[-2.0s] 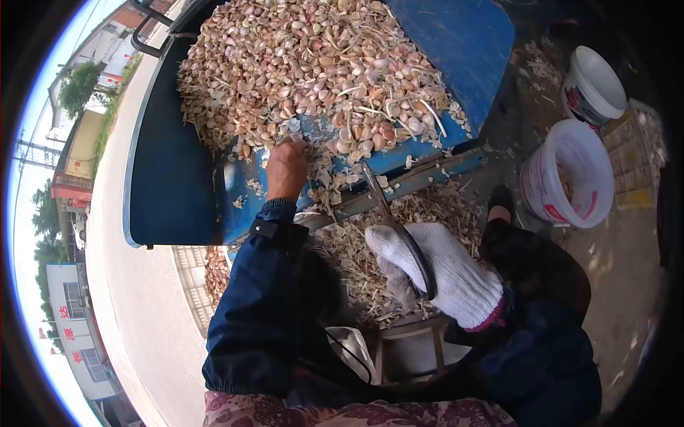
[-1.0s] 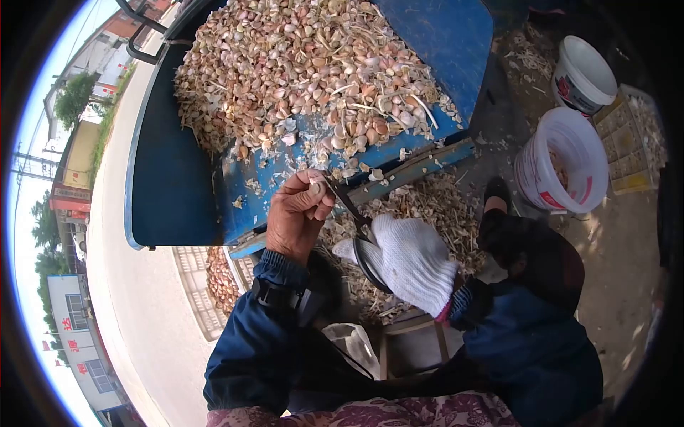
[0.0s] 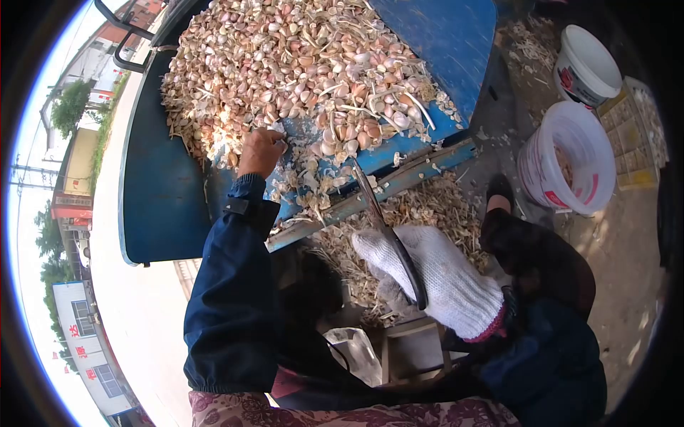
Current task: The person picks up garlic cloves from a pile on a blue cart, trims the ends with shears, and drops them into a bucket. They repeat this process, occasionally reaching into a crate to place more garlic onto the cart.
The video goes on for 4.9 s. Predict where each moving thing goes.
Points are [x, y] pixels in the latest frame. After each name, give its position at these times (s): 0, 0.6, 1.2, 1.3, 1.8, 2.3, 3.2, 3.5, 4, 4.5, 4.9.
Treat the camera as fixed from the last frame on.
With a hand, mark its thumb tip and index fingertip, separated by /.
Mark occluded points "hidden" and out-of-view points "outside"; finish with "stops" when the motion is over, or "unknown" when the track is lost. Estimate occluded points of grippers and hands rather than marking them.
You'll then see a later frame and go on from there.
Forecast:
metal shears with black handles: [386, 230] [364, 236] [356, 244] [356, 233] [356, 265] [628, 139] [379, 308] [380, 311] [310, 263] [316, 197] [386, 161]
garlic clove: hidden [277, 188] [284, 244] [294, 251] [336, 289] [365, 274] [314, 287] [309, 293] [209, 280] hidden hidden
left hand: [284, 146]/[281, 137] [280, 195]/[280, 186] [278, 253]/[294, 235] [287, 261]/[301, 239] [342, 309]/[340, 279] [375, 292]/[367, 268] [328, 304]/[318, 286] [324, 311]/[311, 293] [216, 281]/[213, 278] [234, 211]/[218, 203] [332, 198]/[296, 163]
right hand: [368, 234]/[378, 265] [348, 275]/[396, 256] [338, 275]/[379, 263] [337, 266]/[369, 257] [338, 307]/[365, 286] [608, 152]/[619, 164] [372, 350]/[419, 312] [360, 341]/[402, 315] [289, 284]/[332, 291] [294, 211]/[324, 227] [358, 175]/[375, 194]

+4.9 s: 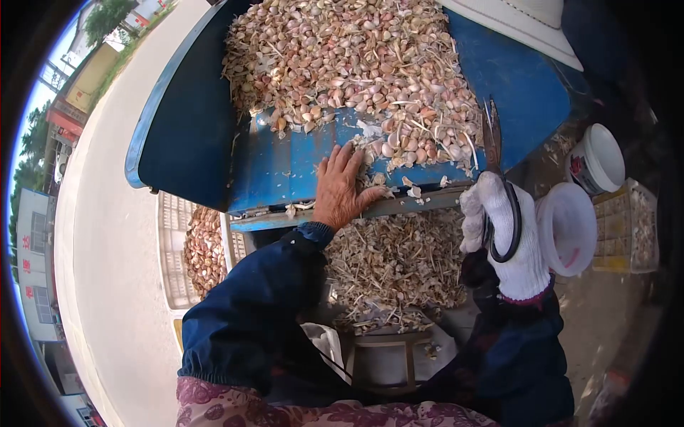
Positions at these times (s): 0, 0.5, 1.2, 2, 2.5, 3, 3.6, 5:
metal shears with black handles: [496, 176] [508, 191] [483, 197] [403, 230] [409, 229] [417, 239] [429, 251] [464, 222]
garlic clove: hidden hidden hidden [359, 175] [380, 185] [381, 199] hidden hidden
left hand: [386, 193]/[359, 151] [370, 151]/[381, 144] [360, 161]/[366, 156] [351, 164]/[362, 162] [375, 184]/[383, 174] [383, 202]/[381, 188] [364, 170]/[368, 164] [376, 220]/[373, 210]
right hand: [484, 177]/[469, 196] [491, 194]/[482, 214] [460, 200]/[463, 227] [389, 250]/[418, 253] [398, 249]/[427, 250] [400, 266]/[436, 259] [420, 250]/[420, 287] [448, 228]/[449, 253]

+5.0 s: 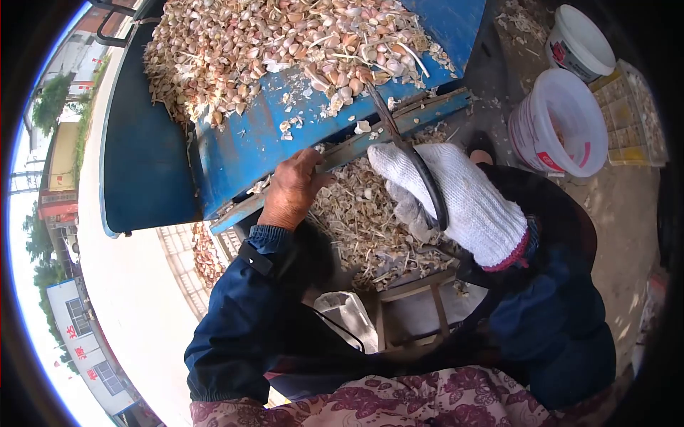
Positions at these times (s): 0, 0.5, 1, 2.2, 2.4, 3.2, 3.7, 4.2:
metal shears with black handles: [401, 144] [503, 107] [513, 104] [454, 190] [404, 217] [395, 249] [423, 204] [433, 201]
garlic clove: hidden hidden hidden [367, 198] [330, 209] [340, 212] hidden hidden
left hand: [326, 174]/[319, 164] [376, 191]/[374, 187] [384, 207]/[386, 204] [372, 206]/[368, 189] [338, 222]/[331, 204] [344, 224]/[338, 212] [297, 98]/[298, 89] [324, 88]/[327, 76]
right hand: [377, 160]/[398, 190] [497, 116]/[479, 153] [517, 117]/[502, 144] [430, 223]/[473, 204] [398, 277]/[442, 226] [382, 269]/[403, 274] [404, 214]/[419, 243] [410, 217]/[428, 242]

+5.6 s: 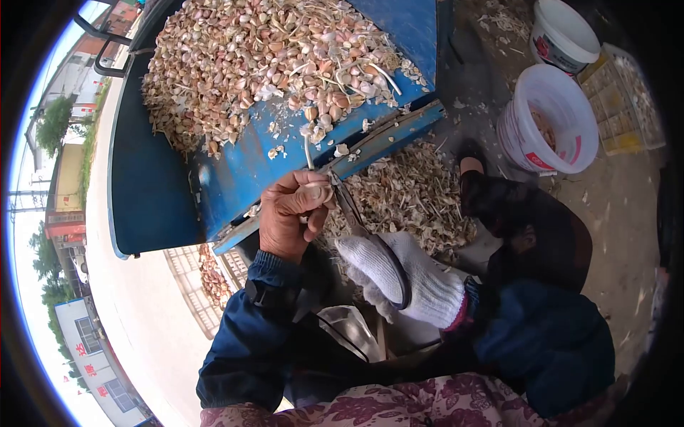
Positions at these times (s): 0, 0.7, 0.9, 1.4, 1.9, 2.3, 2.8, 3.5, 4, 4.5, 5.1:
metal shears with black handles: [361, 233] [390, 206] [390, 203] [389, 200] [350, 209] [357, 211] [362, 213] [354, 184] [321, 195] [306, 213] [330, 202]
garlic clove: hidden hidden hidden hidden [281, 177] [281, 185] [218, 236] hidden hidden hidden hidden
garlic clove: hidden hidden hidden hidden hidden hidden hidden hidden [249, 168] [255, 193] [292, 191]
left hand: [324, 189]/[325, 182] [297, 119]/[297, 119] [312, 109]/[308, 109] [308, 117]/[302, 114] [297, 192]/[293, 174] [306, 198]/[296, 184] [229, 234]/[223, 233] [233, 133]/[232, 132] [248, 168]/[249, 167] [259, 196]/[255, 182] [289, 197]/[288, 191]
right hand: [347, 236]/[352, 266] [369, 221]/[389, 258] [376, 210]/[386, 240] [368, 215]/[391, 242] [344, 254]/[389, 222] [349, 249]/[394, 221] [331, 239]/[382, 230] [329, 210]/[375, 211] [302, 231]/[355, 211] [297, 254]/[338, 220] [312, 213]/[330, 240]

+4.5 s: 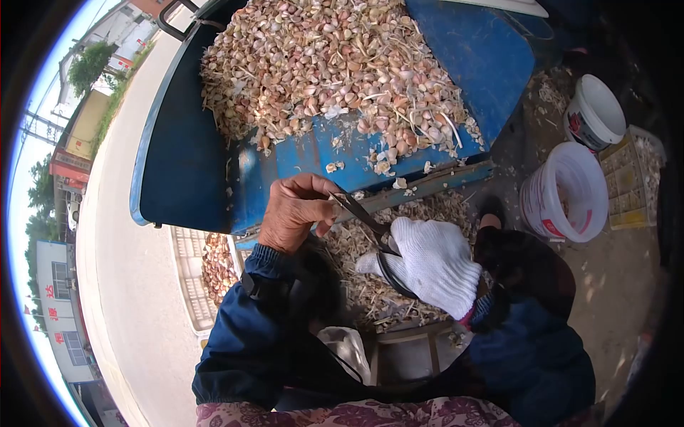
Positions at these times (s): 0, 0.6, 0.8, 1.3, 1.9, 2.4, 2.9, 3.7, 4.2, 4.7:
metal shears with black handles: [381, 233] [407, 228] [419, 222] [422, 229] [406, 217] [380, 223] [392, 231] [402, 240] [411, 227] [417, 225]
garlic clove: [333, 202] [369, 210] hidden hidden hidden hidden hidden hidden hidden hidden
garlic clove: hidden hidden hidden hidden [311, 155] [335, 182] [361, 208] hidden hidden hidden
left hand: [337, 206]/[335, 191] [365, 214]/[365, 209] [309, 134]/[308, 131] [307, 134]/[306, 135] [306, 162]/[312, 149] [335, 184]/[335, 176] [360, 209]/[359, 205] [290, 144]/[294, 140] [291, 155]/[299, 150] [289, 119]/[292, 119]
right hand: [365, 269]/[405, 246] [390, 235]/[400, 262] [402, 227]/[413, 254] [397, 237]/[417, 276] [382, 235]/[412, 246] [362, 256]/[406, 249] [376, 244]/[382, 263] [381, 261]/[394, 276] [393, 236]/[408, 273] [393, 238]/[406, 260]

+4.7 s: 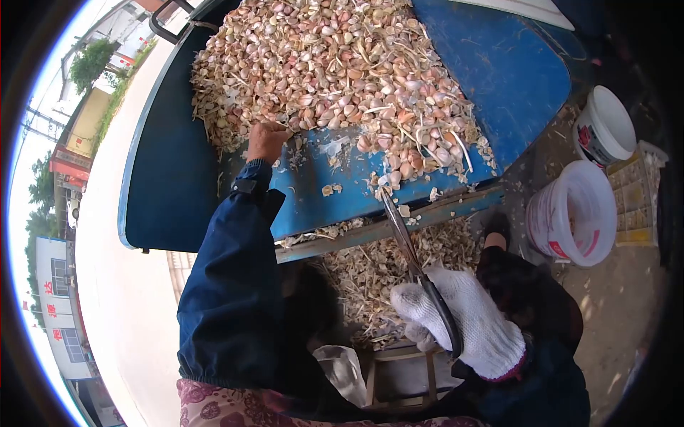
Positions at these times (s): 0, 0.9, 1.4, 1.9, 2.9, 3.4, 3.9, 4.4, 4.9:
metal shears with black handles: [421, 278] [425, 275] [393, 300] [383, 306] [431, 250] [446, 253] [458, 251] [462, 257] [435, 246]
slender garlic clove: hidden [275, 189] [180, 319] hidden hidden hidden hidden hidden hidden
left hand: [283, 133]/[286, 133] [268, 187]/[277, 194] [172, 322]/[183, 326] [226, 392]/[229, 401] [249, 136]/[232, 131] [328, 150]/[305, 123] [365, 127]/[346, 101] [257, 151]/[256, 144] [255, 142]/[256, 141]
right hand: [393, 296]/[406, 313] [399, 293]/[395, 311] [369, 319]/[398, 328] [369, 320]/[396, 322] [403, 277]/[416, 279] [416, 280]/[437, 288] [427, 276]/[443, 284] [433, 283]/[443, 288] [403, 267]/[423, 276]

